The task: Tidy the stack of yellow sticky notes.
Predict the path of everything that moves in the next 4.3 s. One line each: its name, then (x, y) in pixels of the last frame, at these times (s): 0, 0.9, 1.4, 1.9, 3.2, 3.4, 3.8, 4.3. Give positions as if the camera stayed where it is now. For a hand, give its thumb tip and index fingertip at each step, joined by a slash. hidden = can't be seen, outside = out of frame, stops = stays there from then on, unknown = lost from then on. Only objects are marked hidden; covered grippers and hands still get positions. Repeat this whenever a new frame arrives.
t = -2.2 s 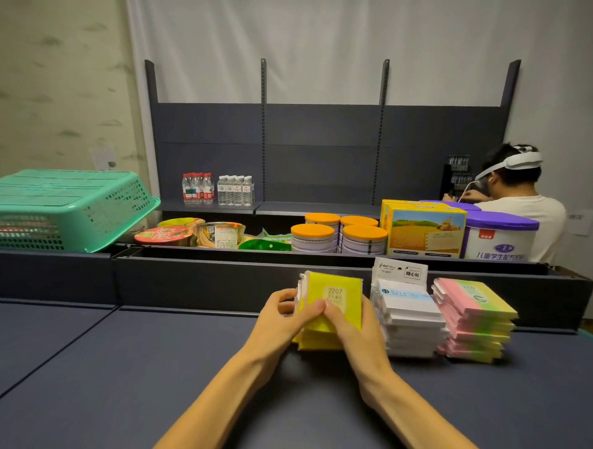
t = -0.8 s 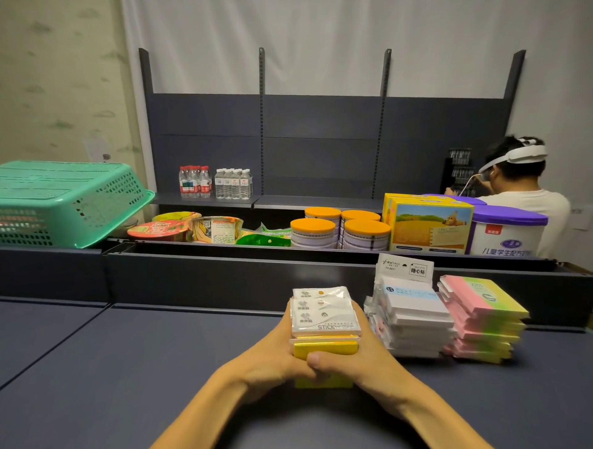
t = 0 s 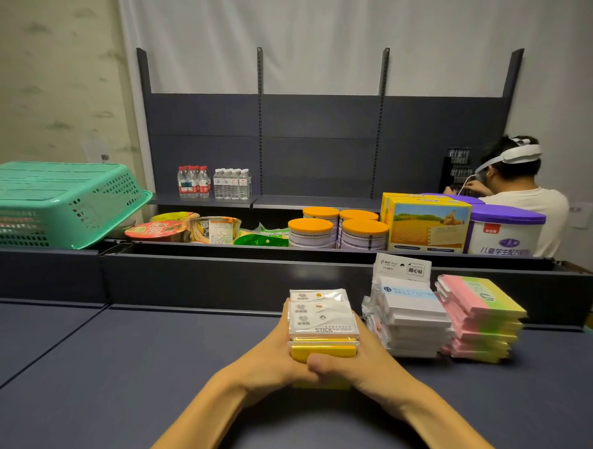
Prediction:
stack of yellow sticky notes: (322, 337) (326, 334) (323, 334) (324, 335) (311, 308) stops
left hand: (327, 374)/(322, 300) (344, 368)/(321, 292) (339, 364)/(331, 301) (344, 362)/(331, 298) (308, 291)/(300, 303) (310, 287)/(306, 305) (302, 277)/(311, 296) (304, 277)/(308, 294)
right hand: (308, 366)/(314, 307) (313, 370)/(321, 305) (303, 360)/(324, 302) (303, 365)/(321, 302) (308, 273)/(327, 296) (315, 269)/(315, 300) (324, 268)/(331, 286) (326, 276)/(322, 291)

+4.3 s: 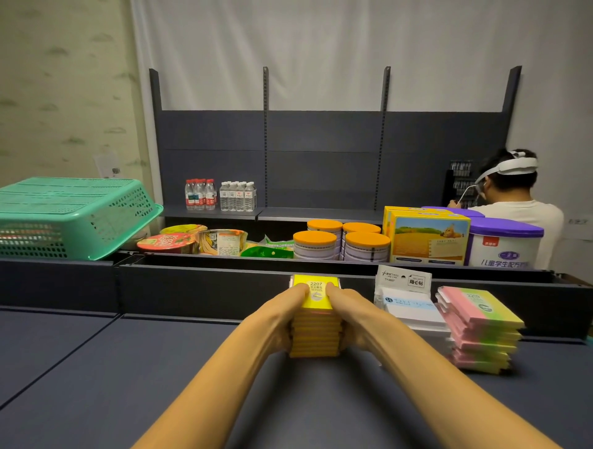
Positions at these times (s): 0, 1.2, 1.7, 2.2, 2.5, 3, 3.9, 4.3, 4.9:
left hand: (308, 288)/(312, 305) (318, 287)/(310, 303) (315, 281)/(312, 304) (313, 281)/(310, 302) (314, 282)/(309, 304) (318, 280)/(323, 300) (319, 284)/(312, 304) (317, 282)/(311, 306) (292, 279)/(285, 281)
right hand: (329, 287)/(326, 302) (323, 279)/(323, 297) (319, 279)/(317, 302) (328, 277)/(325, 297) (328, 285)/(324, 297) (322, 280)/(315, 297) (324, 282)/(324, 299) (326, 278)/(329, 298) (328, 293)/(339, 290)

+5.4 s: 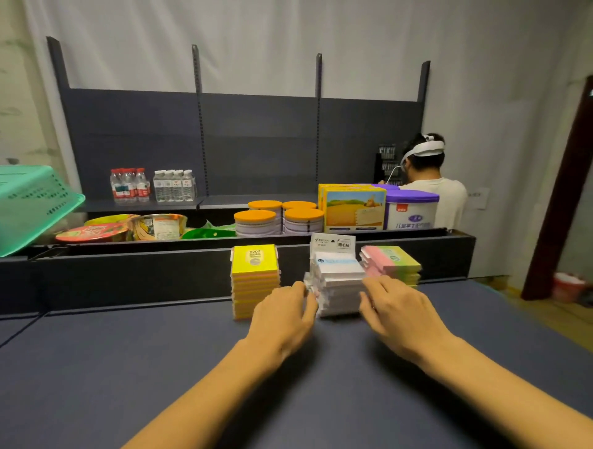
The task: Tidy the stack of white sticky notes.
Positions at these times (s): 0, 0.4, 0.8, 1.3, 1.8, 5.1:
left hand: (316, 289)/(306, 297) (328, 247)/(313, 276) (333, 258)/(316, 281) (334, 265)/(333, 278) (352, 304)/(322, 267) unknown
right hand: (364, 295)/(368, 297) (373, 257)/(369, 283) (355, 259)/(350, 266) (341, 260)/(338, 262) (348, 303)/(354, 256) unknown

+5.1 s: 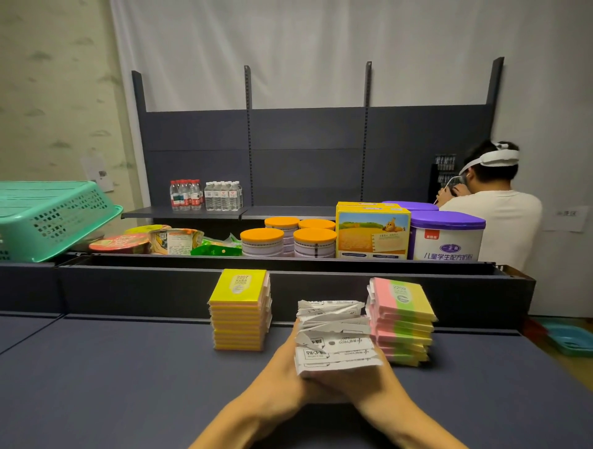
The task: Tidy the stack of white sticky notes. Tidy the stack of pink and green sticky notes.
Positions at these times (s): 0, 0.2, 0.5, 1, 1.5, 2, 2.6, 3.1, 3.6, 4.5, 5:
stack of white sticky notes: hidden (335, 347) (337, 347) (333, 346) (332, 345) (325, 329) (320, 312) (317, 312) stops

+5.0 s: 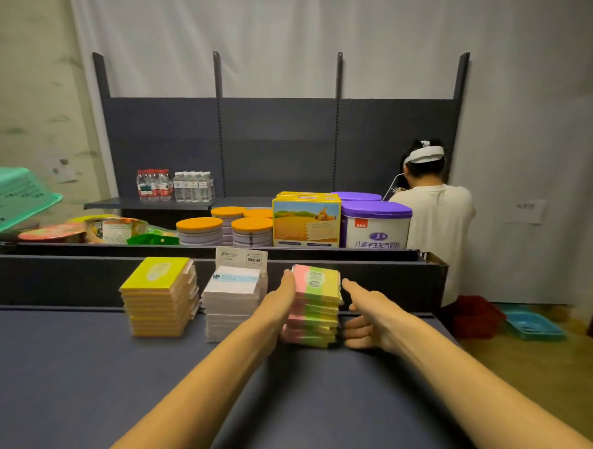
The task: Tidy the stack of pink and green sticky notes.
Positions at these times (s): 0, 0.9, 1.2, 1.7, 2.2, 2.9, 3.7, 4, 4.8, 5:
stack of pink and green sticky notes: (311, 305) (337, 321) (339, 317) (339, 326) stops
left hand: (290, 270)/(306, 288) (349, 355)/(303, 289) (347, 361)/(328, 286) (347, 363)/(314, 292) (342, 361)/(306, 286) (348, 364)/(332, 299) (352, 358)/(337, 298) (350, 362)/(340, 301) (340, 363)/(337, 300) (341, 364)/(334, 298)
right hand: (340, 280)/(350, 304) (345, 327)/(353, 286) (343, 358)/(337, 289) (329, 359)/(342, 290) (323, 347)/(329, 297) (319, 364)/(327, 303) (324, 356)/(338, 298) (320, 351)/(332, 297) (328, 359)/(331, 300) (330, 358)/(332, 300)

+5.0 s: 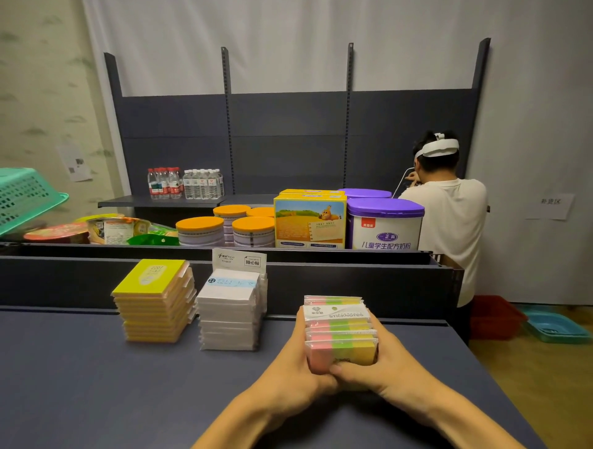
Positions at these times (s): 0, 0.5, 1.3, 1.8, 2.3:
stack of pink and green sticky notes: (339, 342) (338, 343) (330, 307) stops
left hand: (342, 379)/(336, 305) (342, 383)/(332, 304) (336, 289)/(321, 300) (345, 274)/(323, 287) (322, 286)/(326, 294)
right hand: (329, 373)/(333, 308) (330, 378)/(334, 307) (324, 279)/(339, 301) unknown

